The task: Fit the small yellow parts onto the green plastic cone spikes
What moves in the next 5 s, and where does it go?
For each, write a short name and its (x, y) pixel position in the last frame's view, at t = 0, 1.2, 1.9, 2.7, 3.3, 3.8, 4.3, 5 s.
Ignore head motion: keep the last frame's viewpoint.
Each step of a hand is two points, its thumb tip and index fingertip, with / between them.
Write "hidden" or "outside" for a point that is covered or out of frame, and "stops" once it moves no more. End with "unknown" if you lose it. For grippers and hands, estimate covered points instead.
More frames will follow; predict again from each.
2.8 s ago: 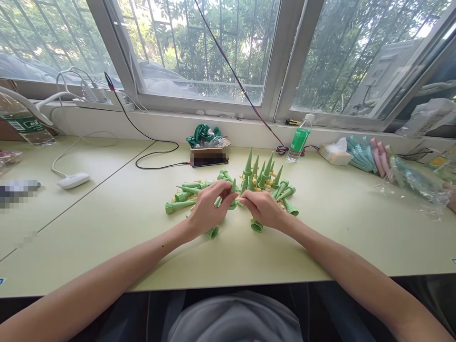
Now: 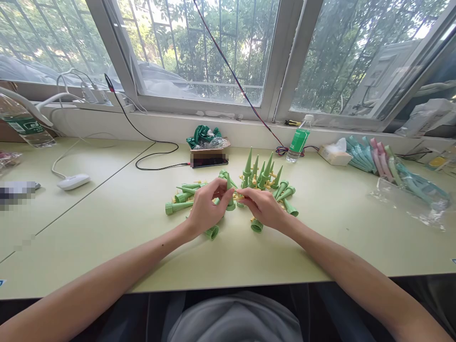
right hand: (242, 200)/(236, 196) (240, 200)/(242, 206) (240, 203)/(235, 199) (241, 202)/(244, 209) (241, 199)/(244, 206) (240, 200)/(236, 195) (240, 202)/(239, 203) (241, 198)/(247, 208)

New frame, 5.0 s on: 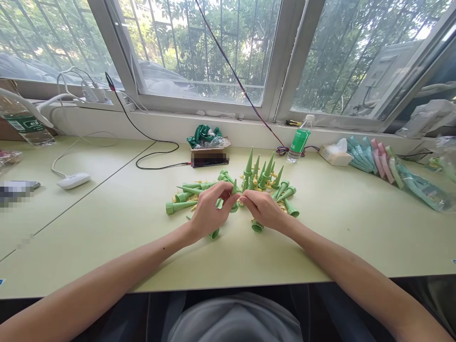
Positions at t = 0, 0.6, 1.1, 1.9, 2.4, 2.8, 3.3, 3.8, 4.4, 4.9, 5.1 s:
left hand: (237, 196)/(233, 197) (235, 185)/(228, 190) (234, 185)/(228, 190) (235, 185)/(228, 190) (235, 186)/(229, 190) (235, 189)/(230, 191) (236, 194)/(231, 196) (237, 197)/(233, 198) (239, 199)/(234, 200) (236, 190)/(230, 193) (236, 191)/(230, 193)
right hand: (242, 198)/(247, 208) (240, 204)/(235, 199) (239, 204)/(235, 199) (238, 206)/(236, 200) (240, 206)/(236, 201) (239, 206)/(238, 203) (241, 205)/(243, 210) (243, 202)/(248, 212) (242, 198)/(240, 199) stops

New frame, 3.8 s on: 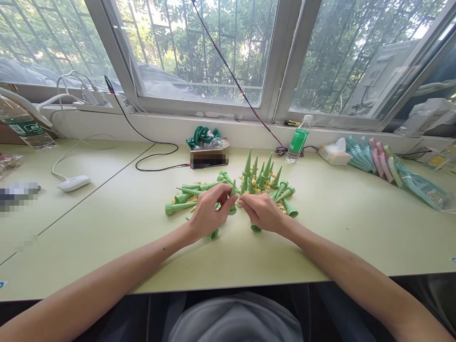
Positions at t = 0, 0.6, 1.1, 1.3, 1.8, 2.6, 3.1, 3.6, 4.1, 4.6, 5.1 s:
left hand: (236, 198)/(232, 198) (238, 200)/(233, 200) (235, 191)/(229, 193) (234, 192)/(229, 194) (234, 194)/(229, 195) (234, 184)/(226, 191) (233, 184)/(227, 191) (235, 186)/(228, 192) (236, 194)/(229, 195) (240, 207)/(243, 206) (235, 192)/(229, 193)
right hand: (241, 203)/(247, 212) (241, 199)/(239, 199) (241, 201)/(235, 197) (241, 202)/(237, 200) (241, 202)/(242, 208) (240, 204)/(233, 196) (240, 204)/(235, 199) (239, 205)/(235, 200) (242, 201)/(241, 205) (244, 196)/(251, 208) (240, 201)/(236, 198)

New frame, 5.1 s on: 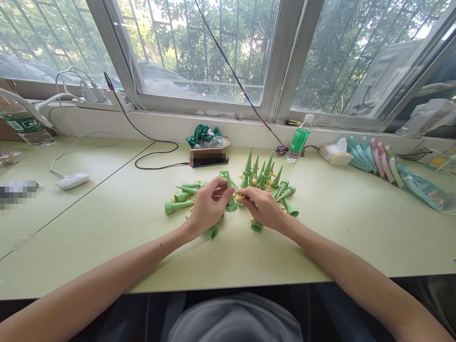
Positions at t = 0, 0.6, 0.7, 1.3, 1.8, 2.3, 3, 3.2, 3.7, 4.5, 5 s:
green plastic cone spike: (230, 195) (237, 200) (237, 200) (230, 191) (237, 194) (238, 201) (234, 191) (234, 191) (237, 195) (231, 190) (231, 189)
left hand: (235, 191)/(229, 192) (238, 206)/(240, 205) (238, 205)/(239, 204) (237, 188)/(232, 194) (243, 201)/(236, 200) (240, 207)/(246, 205) (239, 195)/(234, 195) (239, 197)/(235, 196) (237, 201)/(238, 201) (237, 191)/(235, 193) (237, 190)/(234, 193)
right hand: (240, 200)/(236, 197) (243, 201)/(252, 209) (244, 200)/(252, 208) (240, 199)/(238, 192) (245, 193)/(248, 203) (246, 191)/(254, 207) (242, 196)/(239, 191) (243, 195)/(240, 195) (244, 196)/(249, 205) (240, 202)/(239, 194) (241, 200)/(241, 196)

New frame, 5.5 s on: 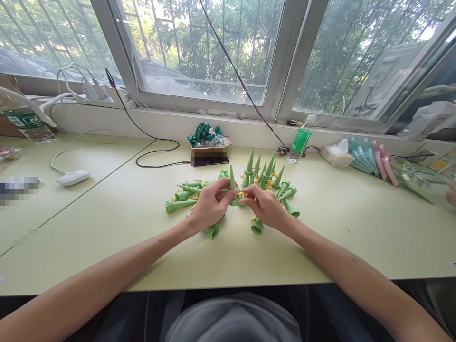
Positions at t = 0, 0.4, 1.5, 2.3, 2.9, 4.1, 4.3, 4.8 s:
green plastic cone spike: (233, 188) (240, 200) (238, 193) (233, 190) (236, 192) (234, 189) stops
left hand: (239, 191)/(236, 194) (242, 206)/(244, 208) (240, 198)/(238, 200) (238, 194)/(237, 192) (239, 200)/(238, 198) (240, 194)/(238, 194) stops
right hand: (243, 199)/(244, 198) (247, 192)/(256, 205) (245, 196)/(245, 202) (242, 200)/(240, 194) (244, 199)/(246, 205) (243, 194)/(242, 192) (243, 195)/(240, 196) (243, 196)/(241, 199)

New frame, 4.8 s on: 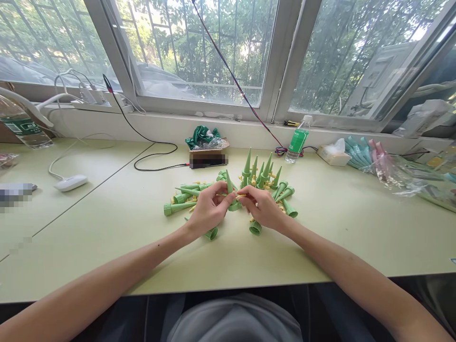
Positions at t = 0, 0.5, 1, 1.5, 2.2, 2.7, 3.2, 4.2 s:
green plastic cone spike: (232, 191) (237, 197) (238, 200) (231, 189) (239, 203) (238, 198) (231, 191) (235, 194)
left hand: (237, 194)/(233, 195) (235, 203)/(240, 203) (235, 205)/(243, 201) (237, 192)/(234, 192) (238, 209)/(246, 205) (238, 205)/(238, 203) (237, 193)/(234, 194) (238, 201)/(237, 199)
right hand: (240, 198)/(239, 200) (242, 197)/(246, 206) (243, 194)/(251, 207) (242, 197)/(241, 201) (245, 193)/(256, 207) (243, 193)/(252, 204) (241, 198)/(240, 200) (244, 197)/(251, 208)

